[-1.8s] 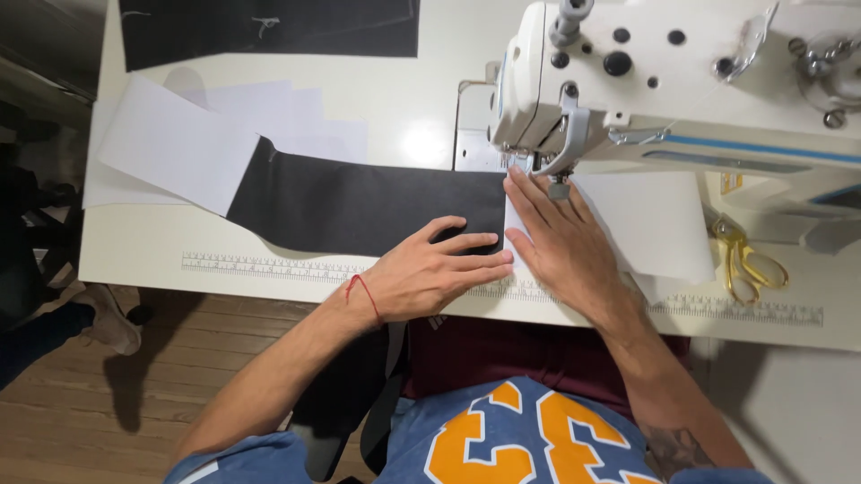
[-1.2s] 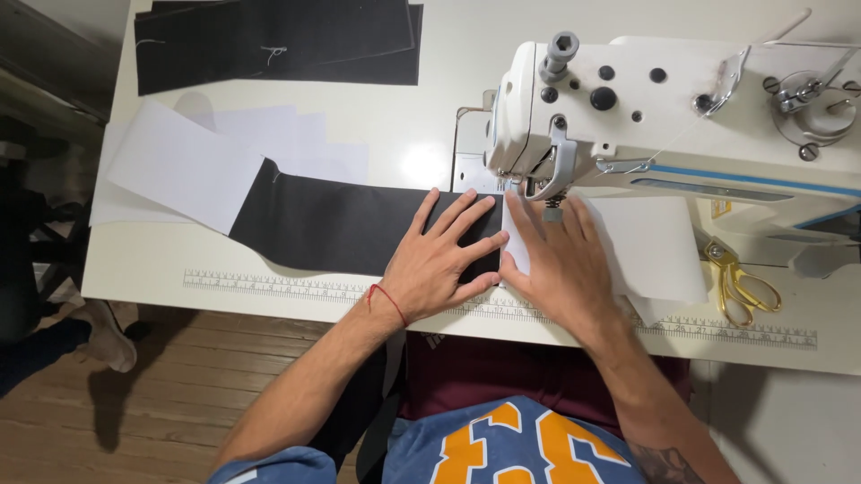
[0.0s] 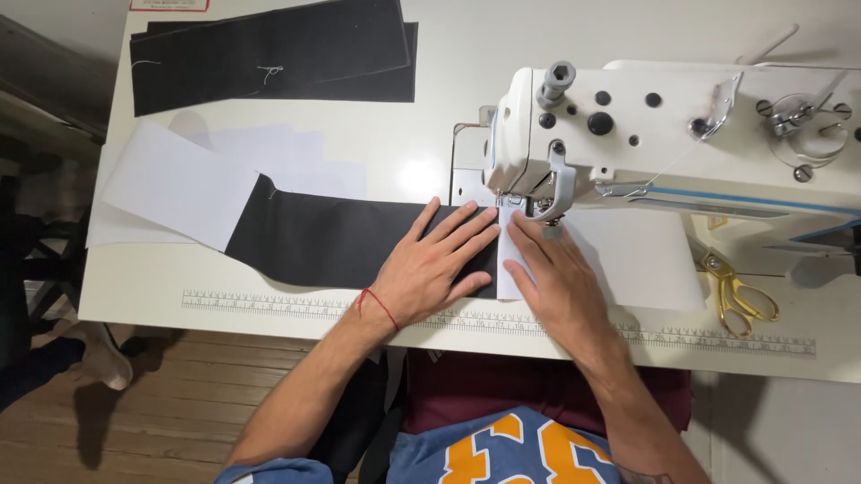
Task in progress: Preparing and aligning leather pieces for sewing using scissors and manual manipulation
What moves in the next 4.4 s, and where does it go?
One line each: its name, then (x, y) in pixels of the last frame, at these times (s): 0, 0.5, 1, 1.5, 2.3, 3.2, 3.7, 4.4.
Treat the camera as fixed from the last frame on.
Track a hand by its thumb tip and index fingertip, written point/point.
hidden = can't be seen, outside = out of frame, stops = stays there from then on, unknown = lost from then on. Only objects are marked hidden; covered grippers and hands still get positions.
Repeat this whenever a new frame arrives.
left hand: (495, 283)/(502, 228) (495, 270)/(504, 212) (494, 267)/(503, 212) (493, 267)/(503, 213) (478, 274)/(499, 258) (499, 281)/(506, 233) stops
right hand: (503, 265)/(506, 228) (496, 268)/(508, 217) (496, 268)/(507, 217) (499, 268)/(509, 218) (501, 299)/(496, 274) (762, 321)/(795, 279) (753, 317)/(783, 275) (746, 320)/(800, 279)

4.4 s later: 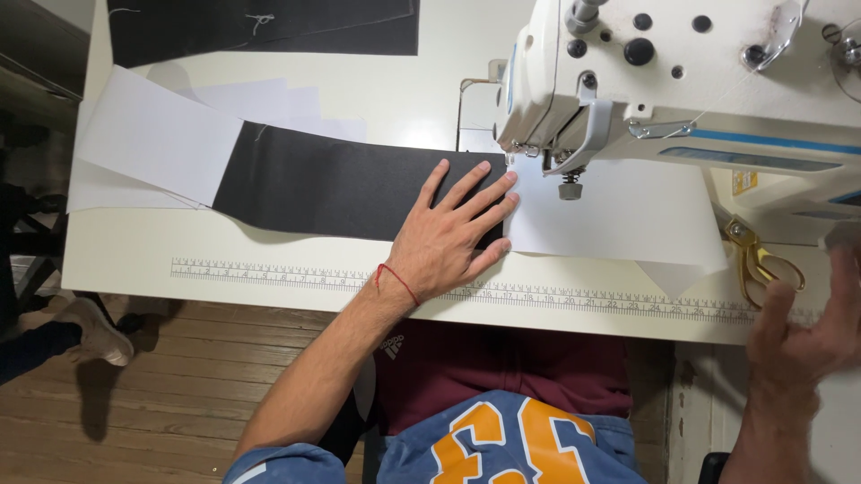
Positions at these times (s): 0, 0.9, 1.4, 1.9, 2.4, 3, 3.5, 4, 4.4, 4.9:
sewn black leather strip with white ends: (361, 190) (365, 185) (364, 184) (364, 176) (364, 159) (365, 143) (368, 141) (369, 142) (366, 136) (366, 133)
left hand: (510, 242)/(517, 195) (504, 276)/(517, 234) (508, 291)/(515, 234) (505, 316)/(513, 225) (508, 305)/(514, 203) (504, 247)/(505, 199) (497, 177)/(502, 139) (498, 182)/(515, 127) (506, 189)/(514, 122) (505, 178)/(515, 114)
right hand: (775, 289)/(837, 246) (506, 282)/(514, 218) (503, 288)/(513, 215) (502, 284)/(515, 210) (509, 264)/(523, 192) (498, 265)/(511, 200) (501, 264)/(509, 199) (501, 263)/(511, 198) (505, 259)/(513, 191) (503, 255)/(513, 186)

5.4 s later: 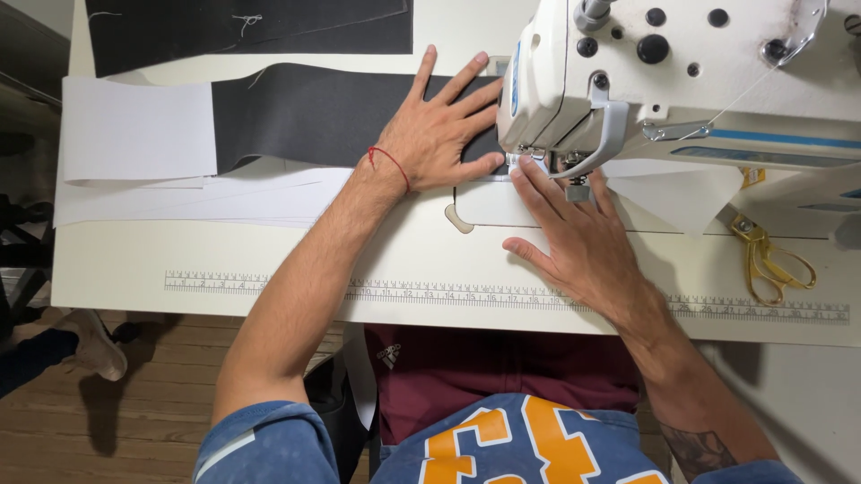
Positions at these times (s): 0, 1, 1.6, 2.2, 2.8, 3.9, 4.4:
sewn black leather strip with white ends: (359, 118) (359, 95) (355, 99) (356, 120) (341, 152) (296, 167) (292, 172)
gold-handled scissors: (757, 243) (757, 243) (752, 236) (724, 241) (742, 307) (423, 167) (376, 184)
left hand: (503, 155)/(518, 99) (493, 136)/(514, 83) (497, 130)/(510, 81) (498, 73)/(491, 81) (369, 30)/(328, 68) (319, 50)/(322, 69) (291, 32)/(307, 43)
right hand: (509, 243)/(519, 173) (801, 256)/(811, 225) (776, 260)/(773, 255) (747, 271)/(757, 250) (745, 350)/(787, 312) (436, 159)/(404, 190) (422, 200)/(373, 234)

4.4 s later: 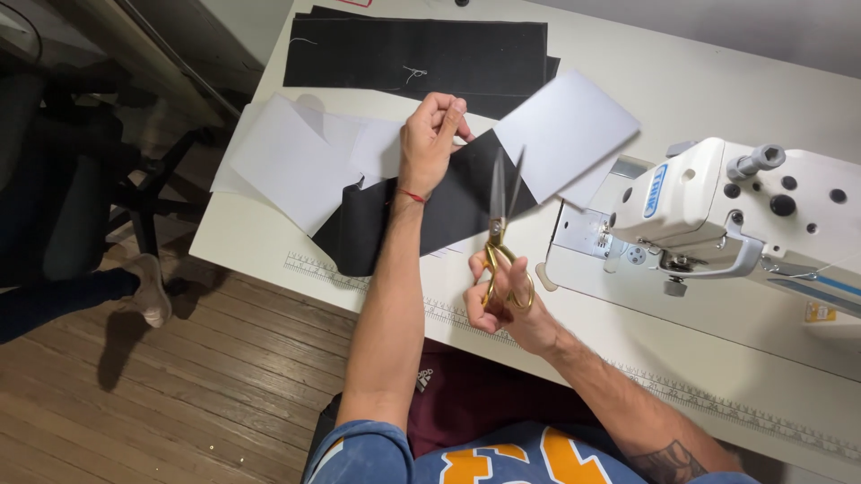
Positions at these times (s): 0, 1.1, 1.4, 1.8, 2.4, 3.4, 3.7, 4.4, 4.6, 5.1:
sewn black leather strip with white ends: (433, 208) (409, 214) (410, 212) (407, 215) (420, 218) (149, 372) outside (331, 464) (332, 460) (325, 483)
gold-handled scissors: (496, 235) (506, 226) (499, 196) (495, 197) (640, 352) (729, 334) stops
left hand: (460, 102)/(466, 111) (486, 125)/(489, 111) (490, 124)/(488, 112) (470, 109)/(472, 97) (516, 167)/(502, 130) unknown
right hand: (534, 259)/(474, 274) (542, 226)/(484, 255) (534, 192)/(481, 222) (517, 198)/(480, 224) (658, 390)/(660, 357) (320, 405)/(315, 311) outside/(432, 468) (354, 392)/(335, 395) (326, 398)/(327, 391) (391, 397)/(357, 371)

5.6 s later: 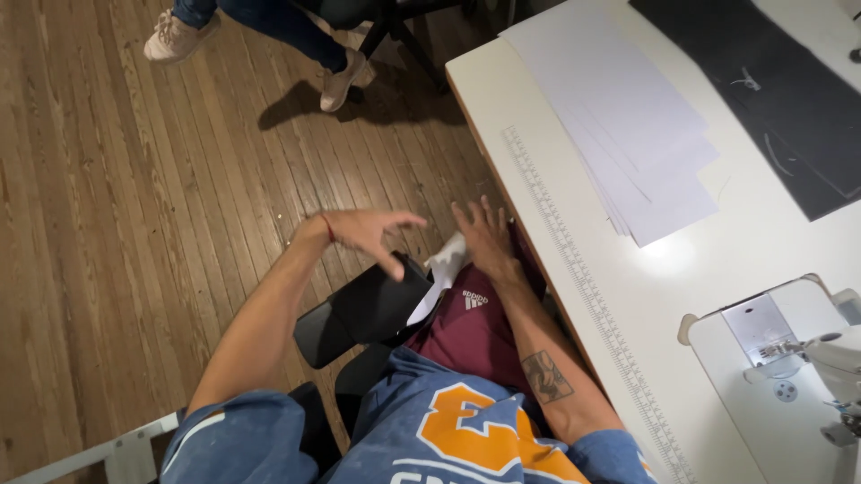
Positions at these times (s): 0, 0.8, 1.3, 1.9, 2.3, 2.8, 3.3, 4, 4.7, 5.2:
sewn black leather strip with white ends: (377, 298) (371, 301) (368, 304) (469, 283) stops
left hand: (405, 282)/(423, 227) (383, 319)/(409, 272) (380, 316)/(411, 276) (720, 150)/(736, 131) (727, 87)/(718, 86) outside outside outside (820, 160)/outside (823, 158)/outside
right hand: (478, 249)/(453, 206) (410, 306)/(409, 280) (395, 360)/(415, 330) (532, 425)/(525, 352) (595, 380)/(601, 346) (611, 372)/(616, 350) (608, 370)/(610, 350) (607, 370)/(612, 350) (611, 365)/(616, 345) (613, 364)/(619, 344)

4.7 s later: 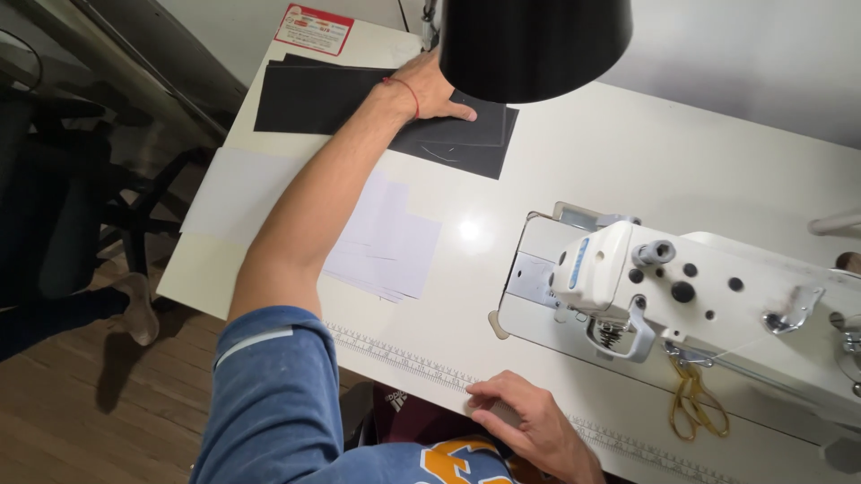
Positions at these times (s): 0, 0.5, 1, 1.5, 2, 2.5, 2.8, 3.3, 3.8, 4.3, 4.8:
black leather strip: (382, 102) (385, 105) (372, 107) outside (71, 377) outside (192, 432) (290, 363) (342, 345) (330, 367) (330, 354)
white lining sheet: (276, 202) (276, 202) (276, 202) (276, 202) (307, 228) (218, 453) outside (291, 472) (335, 440) (319, 454) (324, 435)
left hand: (477, 121)/(469, 49) (478, 117)/(459, 38) (424, 110)/(433, 103) outside outside outside outside/(173, 420) (249, 407)/(264, 406) (291, 393)/(303, 424) (256, 399)/(267, 391) (256, 388)/(268, 383)
right hand: (475, 413)/(466, 392) (475, 411)/(468, 389) (478, 415)/(469, 391) (388, 325)/(384, 304) (360, 251)/(342, 208) (301, 425)/(299, 415) (224, 443)/(212, 433) (363, 391)/(380, 352) (391, 334)/(423, 335) (393, 356)/(448, 307) (424, 327)/(437, 310)

